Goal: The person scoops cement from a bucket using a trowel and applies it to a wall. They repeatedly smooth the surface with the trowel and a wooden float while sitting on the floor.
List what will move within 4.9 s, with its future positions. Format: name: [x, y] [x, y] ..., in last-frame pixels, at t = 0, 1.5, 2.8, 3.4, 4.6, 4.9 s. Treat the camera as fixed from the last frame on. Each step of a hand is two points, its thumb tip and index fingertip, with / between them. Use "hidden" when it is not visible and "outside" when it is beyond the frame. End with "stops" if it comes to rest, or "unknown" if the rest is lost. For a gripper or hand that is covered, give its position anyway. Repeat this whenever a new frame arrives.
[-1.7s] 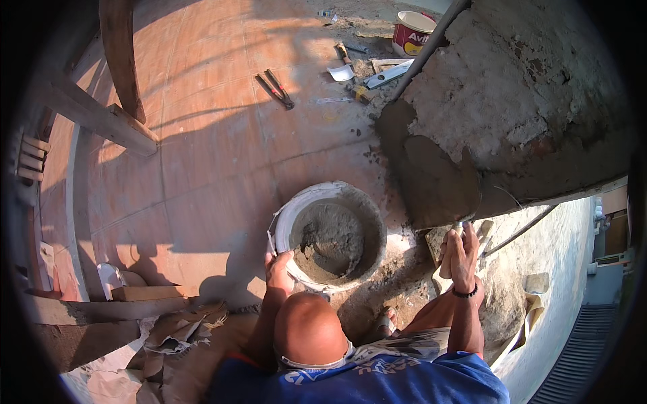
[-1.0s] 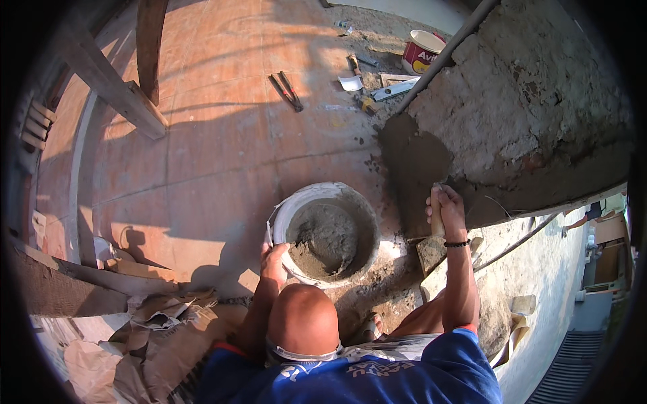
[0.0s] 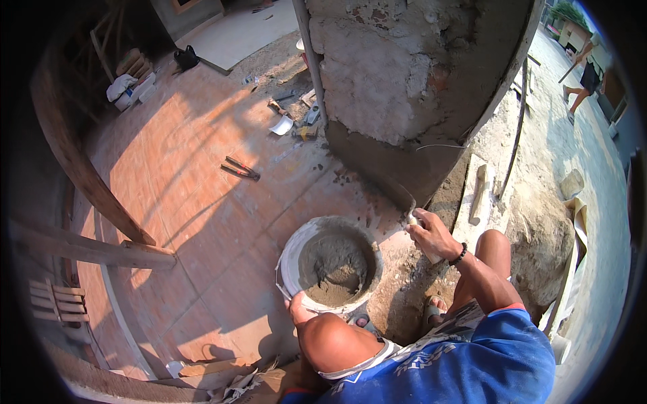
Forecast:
white cement bucket: [331, 266] [350, 256] [344, 252] [333, 261] stops
wooden-handled trowel: [400, 200] [366, 233] [366, 262] [386, 190] [404, 161] [442, 165]
left hand: [301, 298]/[285, 294] [321, 268]/[314, 244] [299, 255]/[300, 245] [294, 280]/[291, 270] [296, 276]/[292, 268] [299, 278]/[295, 268]
right hand: [409, 227]/[412, 229] [402, 241]/[393, 234] [400, 279]/[385, 266] [401, 227]/[397, 219] [414, 188]/[413, 185] [458, 200]/[457, 190]

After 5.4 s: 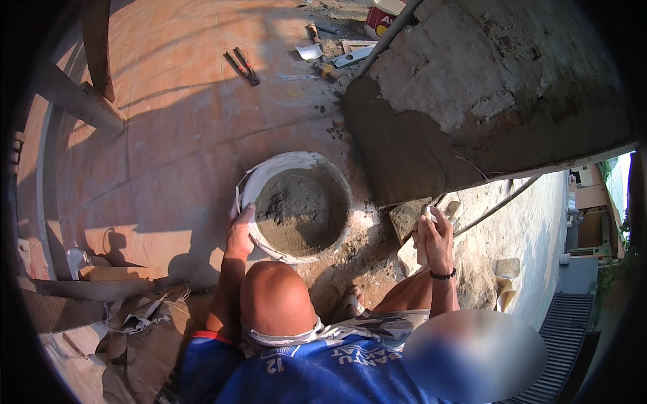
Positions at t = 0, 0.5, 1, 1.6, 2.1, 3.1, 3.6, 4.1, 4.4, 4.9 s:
white cement bucket: [296, 207] [292, 209] [290, 206] [324, 213] [332, 218] [308, 208] stops
wooden-handled trowel: [434, 187] [401, 204] [445, 184] [344, 210] [349, 227] [377, 212] [460, 182] [502, 188] [526, 211] [464, 166]
left hand: [249, 205]/[246, 192] [246, 209]/[244, 196] [245, 207]/[247, 196] [297, 196]/[297, 177] [314, 198]/[317, 180] [272, 186]/[271, 174] [263, 191]/[262, 177] stops
right hand: [424, 217]/[424, 209] [394, 232]/[396, 226] [438, 214]/[435, 207] [367, 235]/[368, 227] [385, 255]/[375, 239] [385, 262]/[390, 236] [453, 221]/[449, 209] [497, 232]/[489, 217] [511, 258]/[508, 238] [462, 200]/[456, 199]

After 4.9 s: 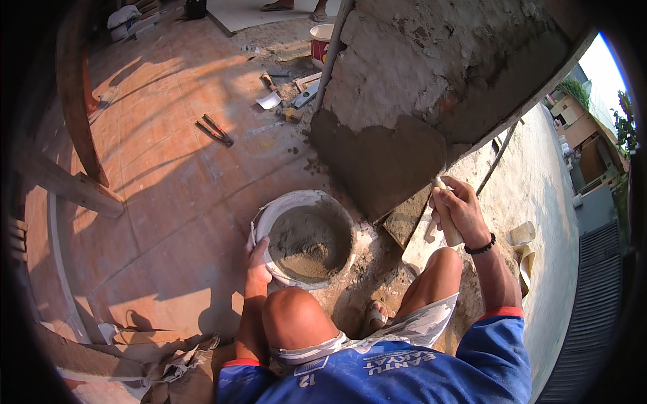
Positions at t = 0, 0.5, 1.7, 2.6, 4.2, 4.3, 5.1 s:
white cement bucket: [304, 239] [303, 239] [304, 237] [308, 238] [338, 242] [342, 239] [324, 235]
wooden-handled trowel: [429, 158] [496, 158] [444, 160] [457, 150] [348, 239] [343, 246] [372, 206]
left hand: [266, 239]/[262, 226] [265, 239]/[262, 227] [264, 237]/[260, 226] [272, 240]/[261, 225] [328, 218]/[326, 201] [327, 218]/[327, 203] [295, 204]/[296, 202]
right hand: [436, 189]/[433, 190] [509, 204]/[500, 193] [452, 193]/[446, 188] [466, 188]/[460, 182] [384, 252]/[375, 244] [372, 262]/[365, 255] [395, 252]/[390, 230]

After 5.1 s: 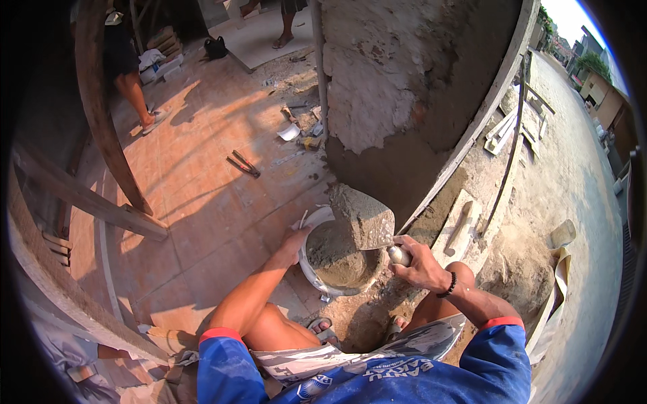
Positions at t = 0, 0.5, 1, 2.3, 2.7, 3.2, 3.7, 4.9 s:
white cement bucket: [340, 252] [343, 251] [343, 251] [347, 249] [346, 249] [349, 250] [349, 249] [356, 262]
wooden-handled trowel: [370, 224] [359, 195] [402, 162] [438, 172] [499, 180] [378, 172] [454, 161] [368, 261]
left hand: [311, 226]/[314, 224] [318, 227]/[319, 219] [317, 228]/[319, 223] [322, 225]/[314, 218] [323, 225]/[321, 219] [329, 226]/[327, 220] [327, 225]/[321, 218] [349, 236]/[349, 228]
right hand: [394, 267]/[389, 246] [374, 239]/[373, 230] [416, 195]/[410, 191] [450, 213]/[441, 199] [495, 240]/[485, 214] [387, 194]/[384, 194] [470, 204]/[457, 189] [400, 267]/[389, 257]

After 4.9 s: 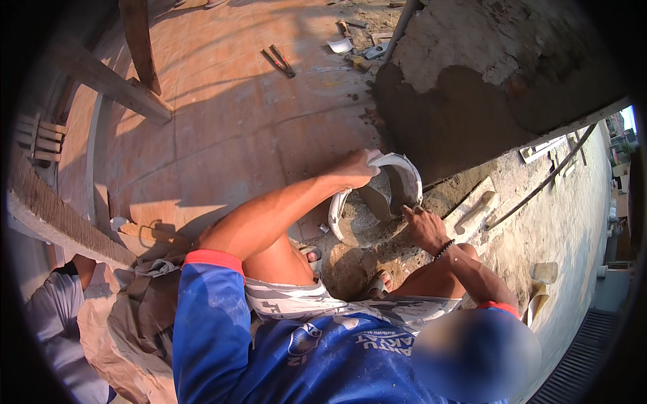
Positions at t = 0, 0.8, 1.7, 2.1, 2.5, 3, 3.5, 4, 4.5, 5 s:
white cement bucket: [375, 201] [359, 186] [335, 180] [337, 181] [339, 179] [339, 180] [337, 181] [336, 181] [339, 182] [345, 182]
wooden-handled trowel: [382, 204] [367, 198] [415, 108] [453, 126] [393, 122] [425, 96] [415, 128] [449, 150] [449, 119] [419, 140]
left hand: [378, 171]/[379, 162] [342, 146]/[343, 146] [308, 145]/[311, 144] [312, 144]/[316, 144] [316, 142]/[318, 141] [317, 143]/[318, 142] [314, 142]/[315, 141] [314, 140]/[318, 139] [318, 142]/[320, 140] [327, 141]/[327, 138]
right hand: [413, 223]/[405, 209] [387, 234]/[388, 227] [415, 132]/[410, 128] [452, 151]/[447, 142] [395, 142]/[394, 140] [432, 117]/[425, 113] [414, 150]/[412, 153] [437, 177]/[434, 166] [444, 145]/[439, 140] [420, 161]/[418, 165]

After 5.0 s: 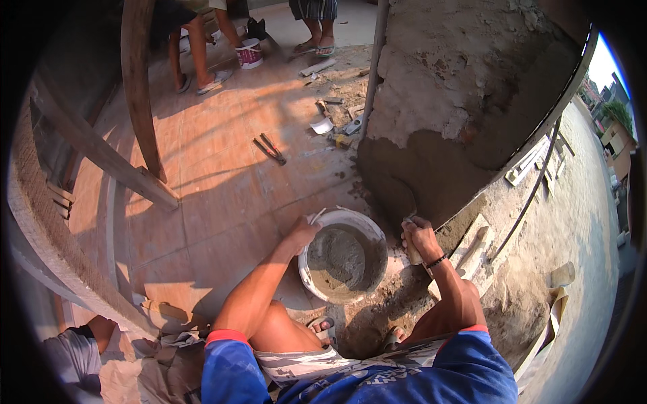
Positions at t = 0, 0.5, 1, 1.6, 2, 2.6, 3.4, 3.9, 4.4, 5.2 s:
white cement bucket: [343, 256] [343, 254] [341, 258] [347, 258] [356, 262] [360, 262] [342, 257] [345, 256] [344, 255] [351, 253]
wooden-handled trowel: [402, 203] [377, 190] [390, 184] [457, 209] [379, 265] [359, 280] [367, 189] [395, 158] [446, 164] [419, 140]
left hand: [321, 221]/[321, 219] [323, 226]/[321, 220] [322, 232]/[318, 223] [334, 232]/[331, 226] [349, 236]/[347, 223] [359, 234]/[359, 225] [322, 223]/[323, 222] [326, 223]/[327, 221] [321, 224]/[320, 220] [336, 220]/[333, 216]
right hand: [407, 222]/[405, 226] [377, 205]/[378, 209] [390, 211]/[390, 216] [453, 239]/[448, 234] [418, 281]/[411, 266] [380, 300]/[374, 290] [371, 236]/[374, 226] [398, 182]/[396, 182] [438, 202]/[434, 190] [421, 171]/[415, 167]

